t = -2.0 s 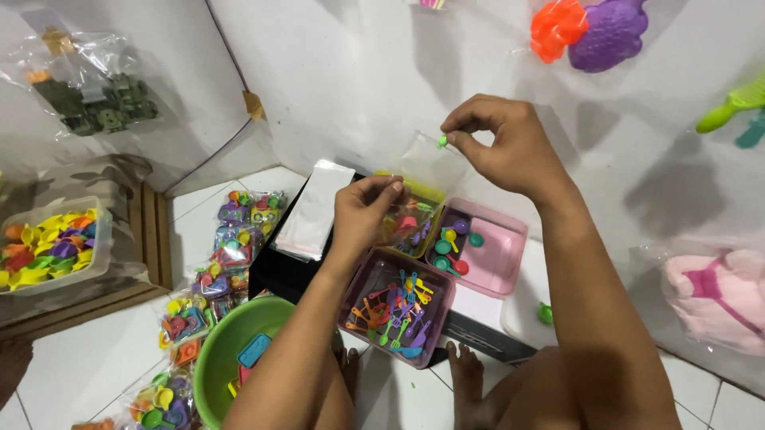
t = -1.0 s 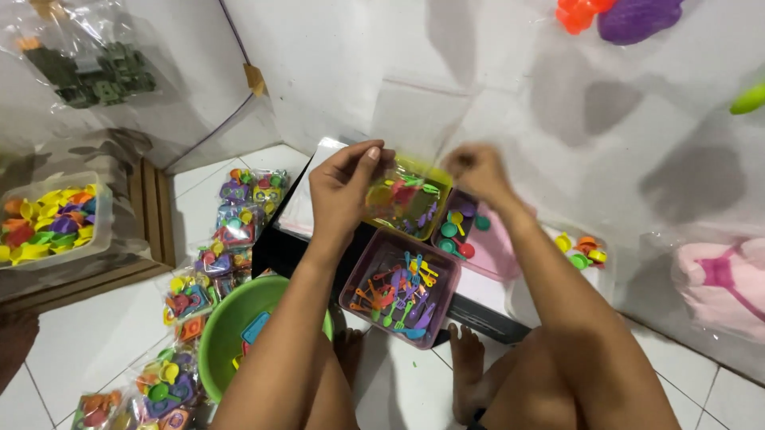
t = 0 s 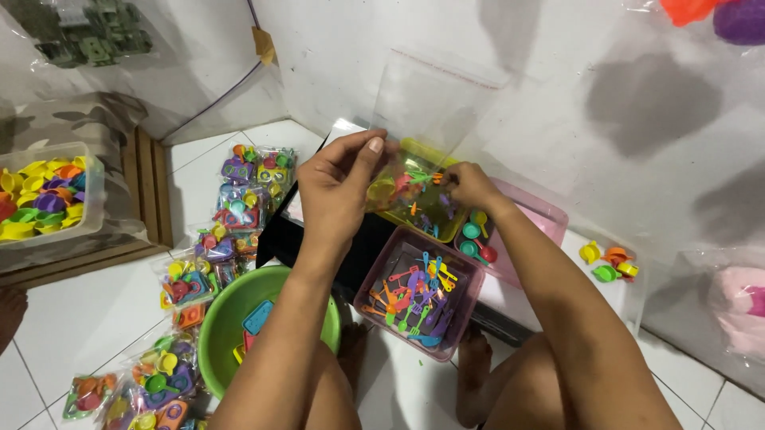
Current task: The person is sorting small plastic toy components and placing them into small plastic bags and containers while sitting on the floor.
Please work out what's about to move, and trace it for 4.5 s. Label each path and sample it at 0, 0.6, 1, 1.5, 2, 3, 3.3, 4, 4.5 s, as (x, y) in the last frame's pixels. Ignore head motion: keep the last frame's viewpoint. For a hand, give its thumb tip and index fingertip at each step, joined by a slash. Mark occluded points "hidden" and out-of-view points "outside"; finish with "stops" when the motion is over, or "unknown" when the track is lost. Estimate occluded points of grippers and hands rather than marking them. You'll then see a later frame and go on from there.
clear plastic bag of toy pieces: (421, 137) (414, 135) (407, 139) (403, 138) (410, 135) (402, 135) stops
small green toy piece: (418, 177) (414, 176) (406, 177) (406, 174) (414, 176) (406, 175) stops
left hand: (380, 141)/(385, 132) (370, 140)/(374, 130) (361, 142)/(367, 132) (358, 142)/(364, 130) (368, 144)/(373, 136) (362, 141)/(366, 133) stops
right hand: (450, 187)/(445, 187) (445, 184)/(441, 182) (383, 208)/(392, 203) (385, 212)/(382, 199) (384, 213)/(381, 197) (392, 214)/(402, 210) (393, 218)/(400, 214) (400, 219)/(399, 215) (397, 225)/(396, 216)

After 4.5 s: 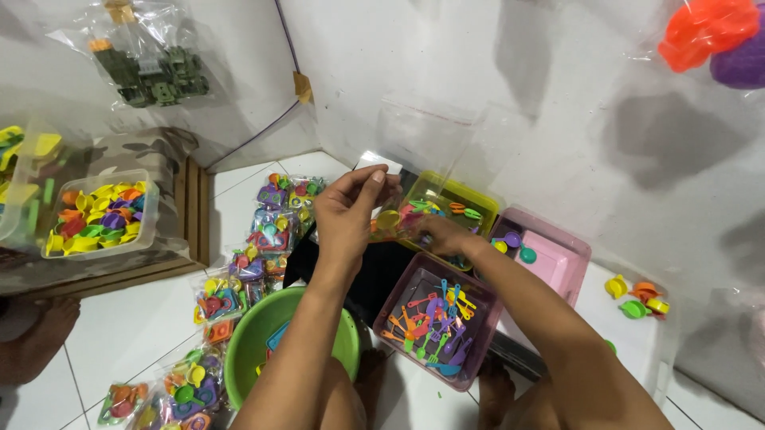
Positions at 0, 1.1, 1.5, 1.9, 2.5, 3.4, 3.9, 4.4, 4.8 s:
clear plastic bag of toy pieces: (418, 171) (437, 168) (471, 186) (492, 196) (501, 208) (495, 192) (493, 194) (491, 192) (467, 170)
small green toy piece: (422, 205) (436, 198) hidden hidden hidden hidden hidden hidden hidden
small purple toy vegetables: hidden (497, 176) (578, 166) (569, 152) (552, 175) (502, 194) (491, 200) (478, 205) hidden
left hand: (382, 176)/(386, 168) (402, 164)/(406, 158) (444, 180)/(447, 172) (468, 197)/(469, 191) (491, 202)/(492, 196) (472, 174)/(477, 169) (469, 168)/(472, 163) (465, 167)/(467, 162) (430, 163)/(433, 150)
right hand: (417, 251)/(416, 242) (506, 181)/(500, 167) (580, 164)/(594, 142) (579, 151)/(576, 135) (570, 166)/(544, 157) (513, 206)/(518, 196) (504, 208)/(503, 189) (502, 206)/(500, 194) (489, 199)/(493, 186)

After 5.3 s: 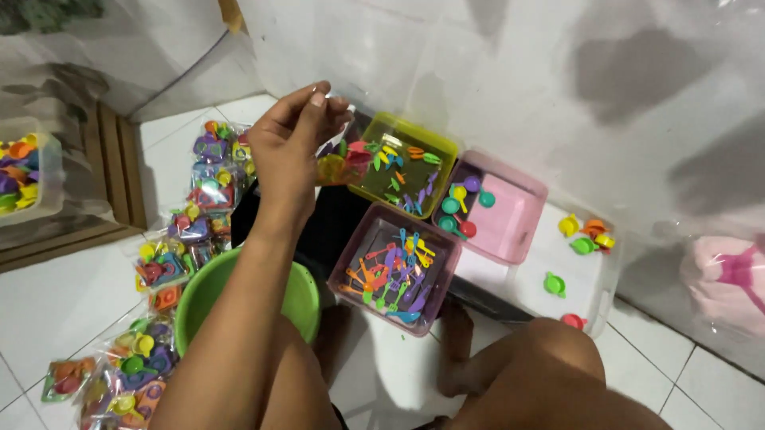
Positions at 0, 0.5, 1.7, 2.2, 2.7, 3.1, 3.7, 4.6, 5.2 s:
clear plastic bag of toy pieces: (368, 113) (373, 110) (361, 110) (373, 110) (371, 112) (375, 109) (399, 146) (439, 184) (459, 160)
purple toy utensil set: (396, 260) (396, 260) hidden hidden (403, 247) (401, 236) (522, 133) (510, 160) (530, 139)
left hand: (318, 99)/(322, 86) (332, 108)/(343, 92) (316, 101)/(328, 92) (324, 105)/(335, 97) (326, 103)/(338, 94) (328, 105)/(339, 97) (377, 135)/(380, 124) (427, 166)/(432, 158) (434, 154)/(436, 142)
right hand: (469, 263)/(461, 259) (446, 212)/(435, 186) (415, 260)/(413, 258) (416, 273)/(410, 266) (412, 237)/(409, 237) (414, 215)/(409, 215) (552, 128)/(544, 113) (533, 148)/(518, 133) (557, 125)/(550, 107)

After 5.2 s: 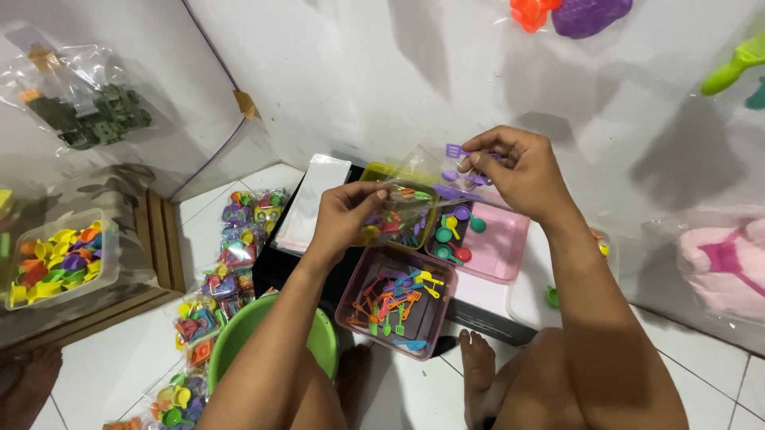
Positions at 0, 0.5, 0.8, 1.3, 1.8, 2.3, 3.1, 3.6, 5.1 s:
purple toy utensil set: (459, 172) (460, 168) (442, 182) (436, 178) (444, 158) (432, 172) (439, 159) (445, 152) (423, 172)
left hand: (386, 195)/(389, 185) (387, 194)/(390, 183) (387, 195)/(390, 186) (389, 191)/(393, 182) (385, 187)/(387, 180) (384, 187)/(388, 180) (379, 185)/(383, 178) (376, 184)/(378, 176) (386, 186)/(391, 179)
right hand: (475, 158)/(466, 145) (478, 152)/(469, 141) (457, 169)/(440, 165) (431, 193)/(426, 158) (458, 159)/(461, 130) (448, 163)/(441, 147) (457, 150)/(454, 134) (467, 138)/(464, 125) (436, 165)/(433, 145)

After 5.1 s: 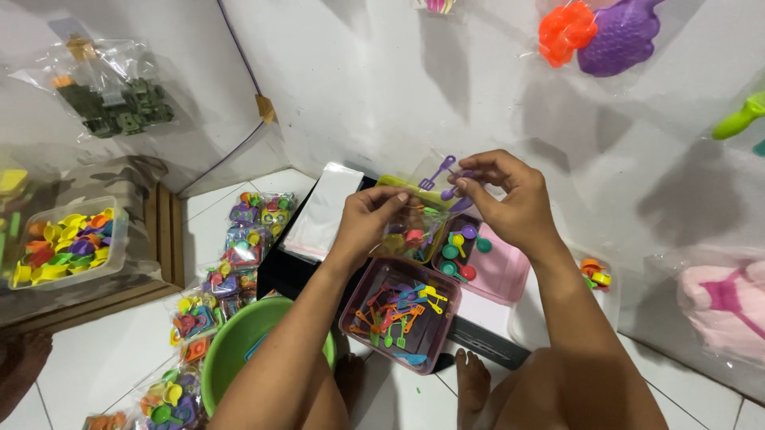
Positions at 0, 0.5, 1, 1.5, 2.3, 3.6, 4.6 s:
clear plastic bag of toy pieces: (424, 209) (433, 217) (443, 227) (445, 214) (441, 216) (443, 218) (449, 220)
purple toy utensil set: (448, 188) (450, 191) (453, 200) (432, 213) (441, 200) (443, 198) (452, 200)
left hand: (408, 197)/(413, 192) (425, 224)/(420, 194) (432, 262)/(426, 252) (435, 258)/(429, 252) (440, 254)/(438, 209) (438, 250)/(438, 211) (448, 249)/(446, 215)
right hand: (461, 182)/(460, 163) (464, 174)/(460, 170) (468, 183)/(466, 169) (443, 232)/(443, 199) (445, 208)/(447, 190) (450, 190)/(453, 170) (457, 174)/(460, 171)

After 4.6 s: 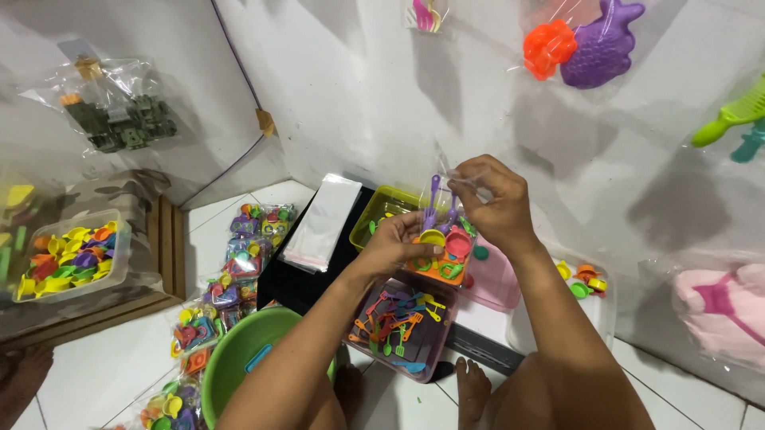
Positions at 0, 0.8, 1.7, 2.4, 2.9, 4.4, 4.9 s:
clear plastic bag of toy pieces: (443, 227) (453, 224) (448, 223) (445, 224) (437, 215) (435, 221) (433, 213)
purple toy utensil set: (446, 208) (450, 207) (446, 209) (442, 200) (434, 207) (432, 203) (428, 199)
left hand: (443, 255)/(441, 222) (451, 249)/(443, 232) (443, 250)/(437, 219) (437, 243)/(429, 212) (439, 245)/(429, 223) (428, 234)/(417, 210) (431, 230)/(421, 203)

